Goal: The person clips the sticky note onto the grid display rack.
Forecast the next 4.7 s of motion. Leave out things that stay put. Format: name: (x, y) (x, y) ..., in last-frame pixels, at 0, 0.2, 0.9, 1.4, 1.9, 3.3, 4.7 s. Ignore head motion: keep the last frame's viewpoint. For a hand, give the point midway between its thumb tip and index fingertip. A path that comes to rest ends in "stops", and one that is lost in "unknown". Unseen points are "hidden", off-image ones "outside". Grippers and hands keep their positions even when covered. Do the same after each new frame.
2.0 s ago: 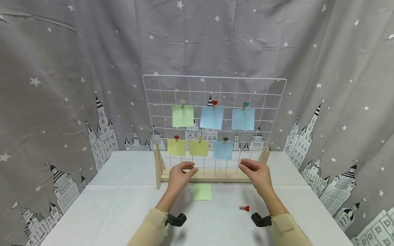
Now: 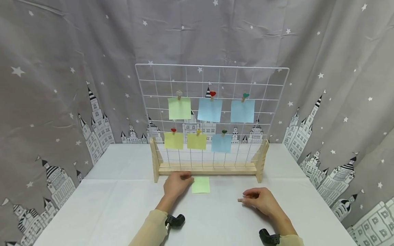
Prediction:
light green sticky note: (201, 184) (201, 184) (200, 186) (202, 185) (206, 184) (237, 163) (245, 146)
wooden clothespin with red heart: (243, 200) (243, 200) (243, 201) (244, 196) (246, 190) (252, 156) (253, 136)
left hand: (185, 176) (186, 176) (185, 178) (186, 177) (193, 175) (222, 154) (231, 138)
right hand: (234, 198) (236, 201) (237, 202) (237, 197) (237, 187) (246, 153) (247, 134)

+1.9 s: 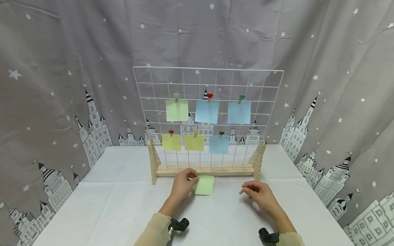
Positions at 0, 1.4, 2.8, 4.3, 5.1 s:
light green sticky note: (204, 185) (235, 164) (242, 147) (243, 143) (242, 143)
wooden clothespin with red heart: (243, 191) (249, 156) (250, 136) (245, 136) (246, 135)
left hand: (191, 176) (220, 155) (228, 139) (229, 136) (228, 140)
right hand: (235, 188) (243, 154) (244, 135) (239, 134) (243, 135)

